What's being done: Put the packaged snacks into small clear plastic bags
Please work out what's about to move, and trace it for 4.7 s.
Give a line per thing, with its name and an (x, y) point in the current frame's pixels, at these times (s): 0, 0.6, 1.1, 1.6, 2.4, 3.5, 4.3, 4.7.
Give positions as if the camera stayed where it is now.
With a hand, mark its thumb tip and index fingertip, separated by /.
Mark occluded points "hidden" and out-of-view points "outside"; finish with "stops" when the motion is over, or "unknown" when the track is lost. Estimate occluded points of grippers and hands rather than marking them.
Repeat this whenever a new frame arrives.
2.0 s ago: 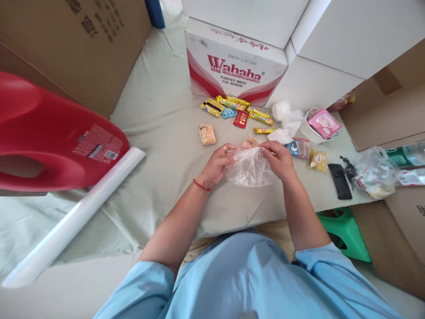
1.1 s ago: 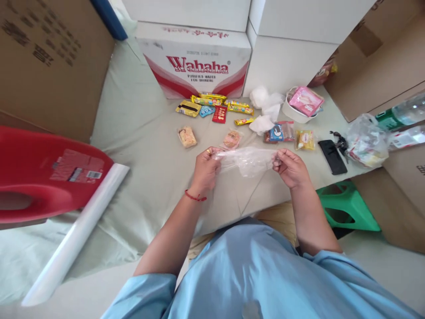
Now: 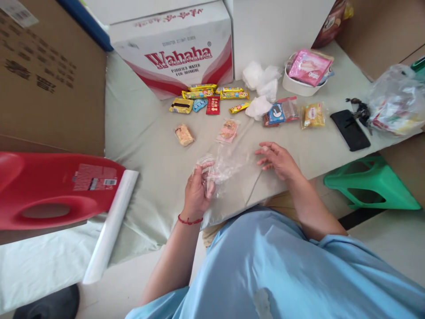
clear plastic wrap sheet: (226, 168) (231, 165) (238, 171) (239, 165) (234, 187) (231, 168) (215, 164) (216, 157)
left hand: (199, 163)/(213, 165) (182, 162)/(197, 156) (205, 169)/(210, 174) (206, 167)/(218, 182) (201, 191)/(206, 191) (210, 190)/(196, 174) (207, 188)/(193, 176) (197, 188)/(189, 175)
right hand: (258, 148)/(259, 146) (278, 151)/(280, 152) (276, 164)/(281, 166) (261, 146)/(266, 138) (253, 144)/(253, 141) (206, 135)/(209, 136) (184, 130)/(173, 128) (221, 197)/(208, 194)

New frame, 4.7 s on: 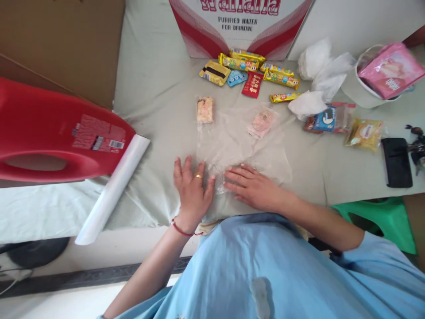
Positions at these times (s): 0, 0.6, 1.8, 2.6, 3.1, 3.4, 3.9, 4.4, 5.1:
clear plastic wrap sheet: (244, 151) (253, 166) (238, 160) (238, 160) (238, 160) (238, 160) (243, 155) (237, 143) (228, 142)
orange wrapped snack block: (205, 109) (205, 109) (202, 107) (239, 162) (244, 157) (246, 158) (246, 158) (246, 158) (242, 154)
left hand: (213, 177)/(206, 160) (227, 167)/(227, 146) (226, 164)/(225, 141) (226, 163)/(225, 141) (225, 163)/(226, 141) (211, 169)/(218, 149) (210, 173)/(216, 176) (206, 146)/(203, 156) (188, 165)/(183, 159)
right hand: (236, 194)/(222, 187) (269, 220)/(256, 217) (207, 105)/(202, 104) (239, 152)/(247, 156) (249, 166)/(239, 150) (266, 174)/(258, 162) (280, 179)/(278, 181) (270, 147)/(261, 146) (246, 142)/(244, 147)

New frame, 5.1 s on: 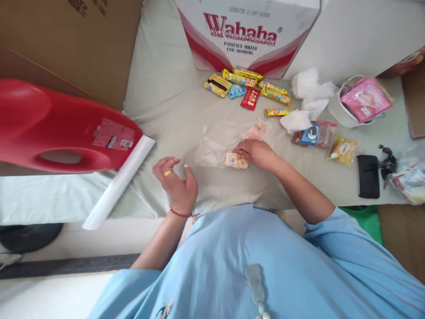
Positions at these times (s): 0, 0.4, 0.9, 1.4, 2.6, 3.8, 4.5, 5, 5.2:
clear plastic wrap sheet: (224, 149) (227, 150) (234, 152) (220, 161) (237, 162) (255, 169) (314, 163) stops
orange wrapped snack block: (236, 159) (235, 164) (237, 164) (229, 161) (231, 159) (254, 169) (313, 163) stops
clear plastic wrap sheet: (296, 121) (296, 121) (296, 121) (296, 121) (296, 121) (296, 121) (296, 121) (309, 116) (296, 132)
crumpled plastic wrap piece: (297, 120) (297, 120) (297, 120) (297, 120) (297, 120) (297, 120) (297, 120) (305, 115) (292, 129)
left hand: (188, 166)/(185, 161) (232, 171)/(238, 166) (232, 172)/(239, 165) (199, 166)/(205, 160) (233, 177)/(238, 162) (255, 177)/(251, 168) (203, 179)/(202, 179) (205, 185)/(205, 184) (225, 179)/(224, 173)
right hand: (240, 150)/(238, 154) (244, 150)/(242, 153) (236, 135)/(235, 133) (237, 171)/(221, 166) (250, 165)/(248, 165) (258, 171)/(252, 163) (318, 140)/(314, 136) (309, 117)/(308, 120) (307, 134)/(308, 133)

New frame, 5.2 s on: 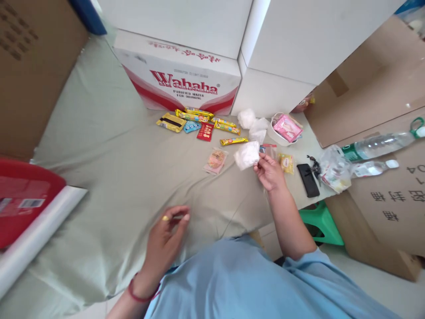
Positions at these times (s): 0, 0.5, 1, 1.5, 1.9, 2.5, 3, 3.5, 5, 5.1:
clear plastic wrap sheet: (247, 156) (244, 181) (274, 163) (223, 187) (214, 190) (210, 194) (208, 189) (212, 194) (204, 197) (209, 198)
crumpled plastic wrap piece: (244, 154) (216, 178) (245, 135) (250, 132) stops
left hand: (188, 216)/(188, 210) (224, 178)/(224, 175) (243, 146)/(233, 131) (222, 192)/(217, 193) (200, 193)/(193, 196) (209, 198)/(199, 197) (216, 195)/(220, 206) (201, 219)/(200, 218) (153, 196)/(151, 206) (159, 195)/(158, 201)
right hand: (255, 157)/(257, 156) (249, 173)/(248, 175) (282, 160)/(283, 161) (230, 180)/(228, 181) (232, 182)/(231, 184) (225, 185)/(225, 185) (225, 182)/(225, 183) (229, 175)/(231, 178) (246, 179)/(247, 179) (249, 180)/(249, 181)

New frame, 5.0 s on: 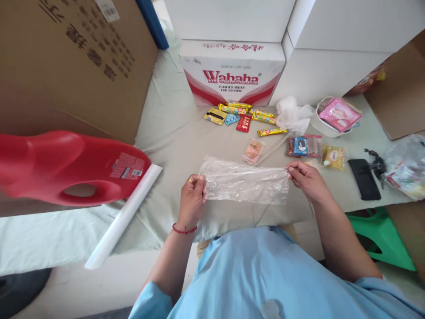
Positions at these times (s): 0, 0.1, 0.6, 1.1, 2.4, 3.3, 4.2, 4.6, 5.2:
clear plastic wrap sheet: (244, 182) (248, 183) (250, 185) (242, 192) (244, 190) (244, 179) (249, 195) (240, 194) (235, 178)
left hand: (206, 175)/(203, 183) (209, 175)/(208, 181) (221, 180)/(222, 175) (222, 185)/(224, 181) (210, 181)/(211, 188) (226, 177)/(227, 184) (232, 200)/(235, 182) (224, 191)/(226, 189) (197, 168)/(200, 175)
right hand: (286, 169)/(286, 170) (289, 171)/(288, 172) (266, 160)/(263, 162) (229, 169)/(226, 167) (271, 170)/(265, 175) (250, 172)/(253, 178) (264, 174)/(262, 177) (255, 186)/(251, 187) (265, 156)/(266, 162)

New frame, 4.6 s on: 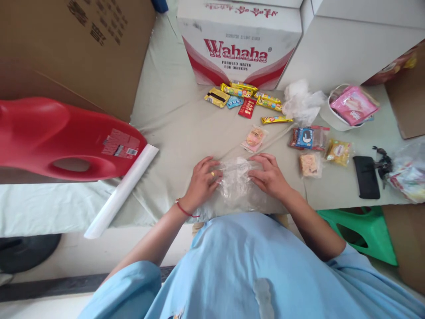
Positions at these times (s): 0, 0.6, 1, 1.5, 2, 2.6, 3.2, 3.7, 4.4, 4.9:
clear plastic wrap sheet: (236, 182) (233, 164) (237, 166) (240, 173) (230, 174) (234, 172) (234, 177) stops
pink translucent snack packet: (254, 138) (254, 138) (254, 138) (254, 138) (254, 138) (254, 138) (254, 138) (268, 137) stops
red snack packet: (247, 107) (247, 107) (247, 107) (247, 107) (247, 107) (247, 107) (247, 107) (247, 107) (244, 100) (213, 101)
yellow snack packet with dark stripe: (216, 97) (216, 97) (216, 97) (216, 97) (216, 97) (216, 97) (216, 97) (216, 97) (216, 97) (220, 130)
left hand: (220, 177)/(222, 175) (193, 151)/(196, 158) (213, 198)/(214, 196) (227, 174)/(218, 164) (195, 143)/(192, 144) (217, 179)/(211, 163) (216, 159)/(215, 146) stops
right hand: (252, 175)/(247, 175) (265, 145)/(266, 151) (267, 142)/(267, 148) (261, 148)/(261, 152) (266, 139)/(265, 142) (268, 159)/(268, 151) (271, 134)/(269, 133) (282, 126)/(281, 127) (242, 107)/(247, 107) (218, 107)/(219, 100)

